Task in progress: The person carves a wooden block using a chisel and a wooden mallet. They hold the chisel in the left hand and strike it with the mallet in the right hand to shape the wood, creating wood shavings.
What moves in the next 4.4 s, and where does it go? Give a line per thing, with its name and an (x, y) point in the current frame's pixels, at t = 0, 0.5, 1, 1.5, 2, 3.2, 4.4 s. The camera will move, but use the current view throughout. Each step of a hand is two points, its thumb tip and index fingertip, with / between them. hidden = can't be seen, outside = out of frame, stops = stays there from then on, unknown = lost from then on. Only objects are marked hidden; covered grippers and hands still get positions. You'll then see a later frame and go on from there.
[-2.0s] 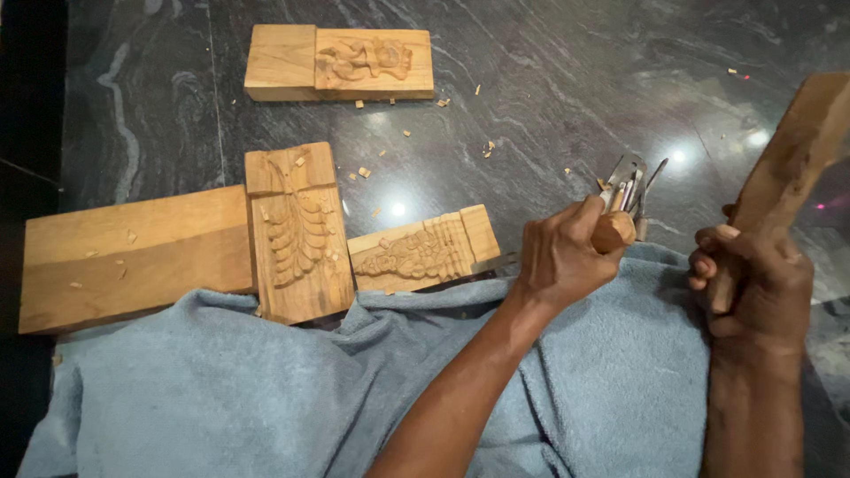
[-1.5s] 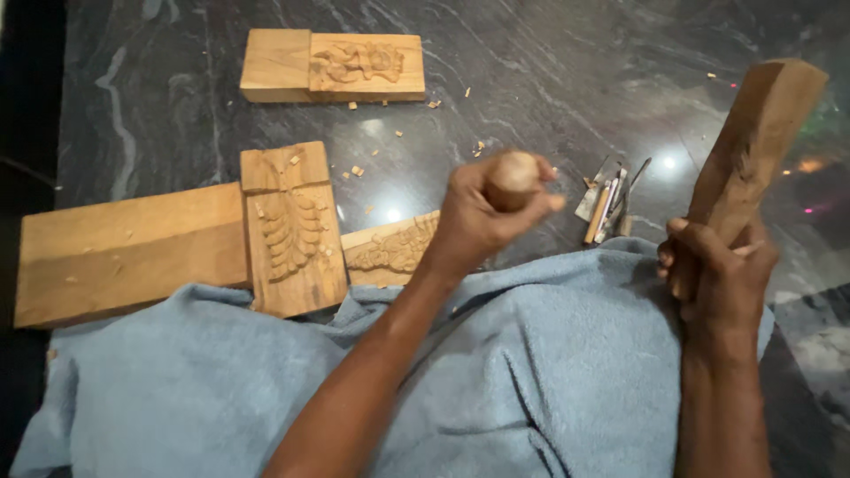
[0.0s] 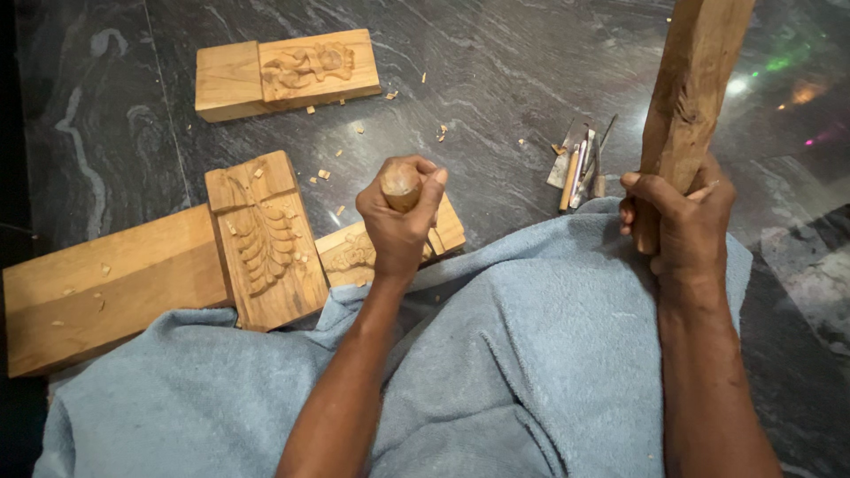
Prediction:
wooden-handled chisel: (402, 194) (433, 199) (388, 183) (406, 195) (425, 207) (424, 200) (423, 196)
wooden club mallet: (687, 106) (777, 76) (662, 117) (770, 120) (486, 171) (798, 43) (755, 97)
left hand: (441, 176)/(434, 173) (464, 186)/(456, 180) (421, 161)/(417, 159) (440, 176)/(436, 174) (466, 194)/(454, 187) (454, 188)/(451, 177) (451, 182)/(448, 178)
right hand: (632, 173)/(646, 157) (608, 136)/(619, 146) (577, 189)/(616, 169) (653, 163)/(669, 163) (544, 193)/(549, 173) (737, 75)/(712, 74) (649, 113)/(694, 98)

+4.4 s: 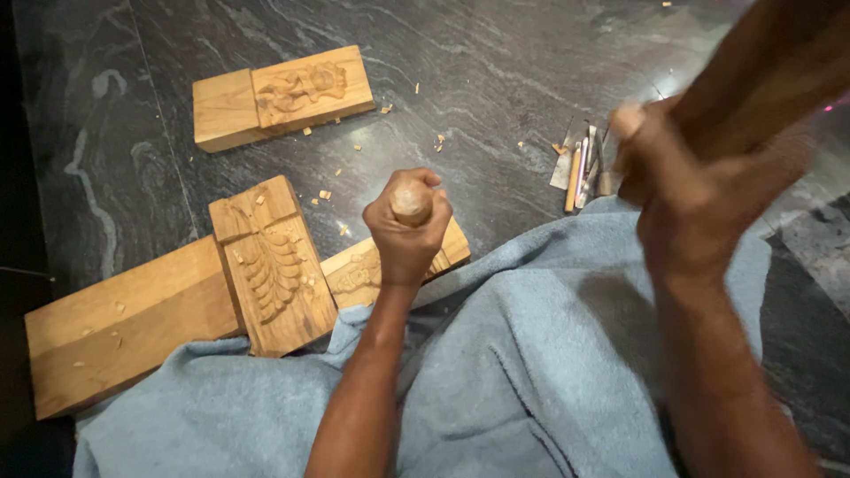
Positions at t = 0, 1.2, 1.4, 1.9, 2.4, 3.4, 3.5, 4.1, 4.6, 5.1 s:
wooden-handled chisel: (412, 211) (397, 200) (405, 206) (383, 191) (390, 194) (362, 167) (373, 171) (392, 183) (409, 190) (370, 178)
wooden club mallet: (744, 86) (622, 51) (740, 12) (591, 51) (628, 48) (599, 65) (615, 56) (637, 56) (459, 122) (623, 56)
left hand: (439, 194)/(435, 190) (425, 182)/(423, 180) (431, 189)/(427, 185) (413, 171)/(412, 164) (417, 176)/(414, 173) (387, 148)/(386, 140) (398, 155)/(396, 148) (417, 164)/(417, 160) (437, 174)/(431, 170) (398, 155)/(396, 151)
right hand: (631, 112)/(679, 91) (548, 118)/(582, 107) (618, 19)/(626, 47) (528, 135)/(559, 123) (551, 126)/(585, 116) (535, 139)/(571, 108) (546, 129)/(580, 111) (546, 117)/(593, 96) (510, 146)/(518, 117) (550, 114)/(591, 100)

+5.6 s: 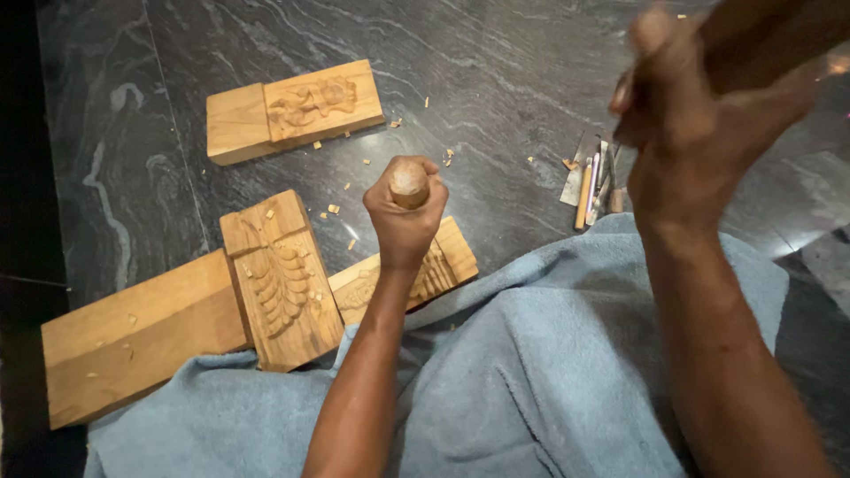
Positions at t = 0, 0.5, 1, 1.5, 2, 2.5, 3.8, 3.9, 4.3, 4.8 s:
wooden-handled chisel: (409, 193) (382, 183) (386, 189) (403, 191) (371, 175) (391, 183) (389, 165) (391, 169) (319, 152) (444, 131)
wooden club mallet: (750, 46) (572, 85) (660, 72) (435, 146) (605, 70) (698, 47) (557, 26) (428, 115) (660, 72) (688, 70)
left hand: (433, 179)/(432, 176) (409, 164)/(408, 157) (410, 168)/(409, 164) (427, 173)/(424, 169) (396, 156)/(397, 151) (414, 166)/(413, 163) (414, 148)/(413, 144) (415, 153)/(414, 147) (326, 120)/(304, 107) (485, 121)/(467, 95)
right hand: (641, 49)/(682, 43) (533, 155)/(579, 109) (576, 118)/(629, 88) (495, 138)/(500, 107) (549, 141)/(587, 107) (578, 85)/(605, 91) (489, 69)/(520, 46) (491, 119)/(499, 95) (569, 146)/(603, 141) (594, 142)/(622, 143)

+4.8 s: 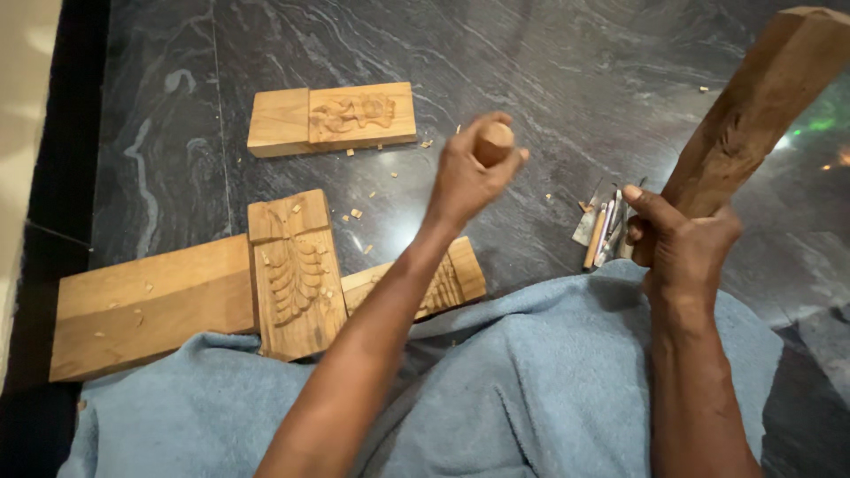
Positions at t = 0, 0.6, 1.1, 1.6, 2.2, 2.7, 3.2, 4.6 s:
wooden-handled chisel: (486, 153) (513, 200) (511, 196) (515, 195) (517, 198) (508, 199) (520, 212) (519, 210)
wooden club mallet: (733, 133) (717, 156) (712, 153) (633, 150) (643, 152) (647, 161) (692, 133) (643, 168)
left hand: (527, 150)/(514, 123) (558, 176)/(532, 173) (547, 170)/(529, 170) (540, 178)/(529, 171) (544, 180)/(535, 171) (526, 180)/(521, 172) (548, 192)/(541, 182) (545, 198)/(539, 182)
right hand: (631, 186)/(658, 191) (641, 184)/(671, 193) (633, 183)/(663, 186) (612, 207)/(641, 186) (602, 208)/(630, 199) (620, 218)/(645, 193) (629, 196)/(665, 181) (621, 222)/(640, 215)

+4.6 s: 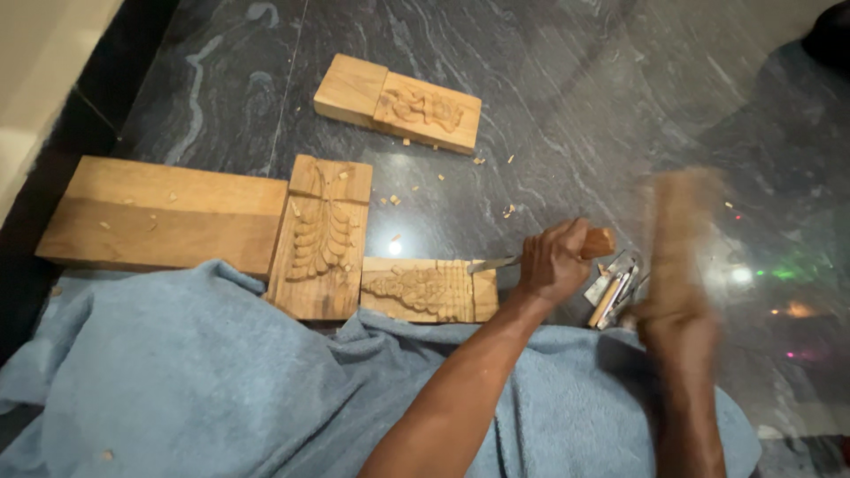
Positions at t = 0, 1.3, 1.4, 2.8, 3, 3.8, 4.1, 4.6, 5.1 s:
wooden-handled chisel: (551, 252) (561, 256) (560, 256) (539, 253) (595, 272) (563, 209) (580, 279) (567, 266) (563, 264)
wooden club mallet: (677, 259) (747, 249) (747, 251) (704, 257) (740, 255) (744, 258) (751, 260) (749, 263) (709, 266)
left hand: (580, 251)/(581, 235) (592, 255)/(590, 242) (591, 253)/(589, 242) (574, 238)/(566, 213) (642, 267)/(638, 243) (606, 209)/(599, 172) (631, 276)/(622, 267) (604, 262)/(597, 249) (590, 257)/(592, 247)
right hand: (639, 299)/(657, 299) (662, 286)/(695, 289) (662, 286)/(694, 290) (645, 302)/(678, 298) (663, 292)/(686, 298) (660, 295)/(685, 303) (668, 297)/(696, 304) (667, 300)/(695, 306) (662, 306)/(701, 287)

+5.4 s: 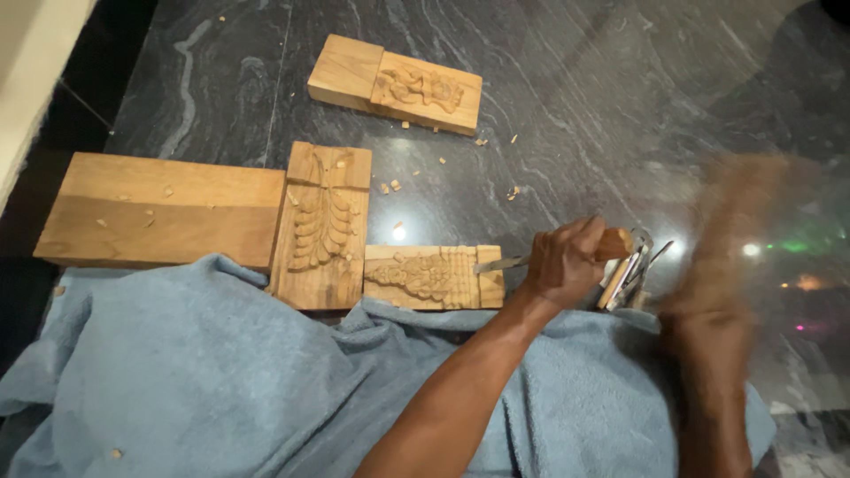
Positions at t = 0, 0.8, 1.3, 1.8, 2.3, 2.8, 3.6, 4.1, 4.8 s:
wooden-handled chisel: (563, 254) (586, 266) (568, 260) (565, 258) (561, 258) (553, 252) (573, 272) (569, 273) (564, 272)
wooden club mallet: (724, 246) (746, 248) (752, 241) (761, 253) (747, 250) (677, 264) (763, 255) (728, 272) (685, 269)
left hand: (595, 244)/(593, 236) (643, 264)/(631, 253) (617, 260)/(599, 250) (597, 250)/(591, 245) (597, 251)/(591, 243) (591, 247)/(585, 231) (619, 267)/(612, 255) (613, 272)/(610, 258) (623, 260)/(606, 259)
right hand: (659, 293)/(686, 284) (666, 287)/(695, 290) (669, 287)/(702, 292) (686, 287)/(735, 277) (658, 295)/(689, 287) (640, 312)/(680, 295) (673, 299)/(708, 297) (678, 321)/(730, 321) (644, 333)/(683, 320)

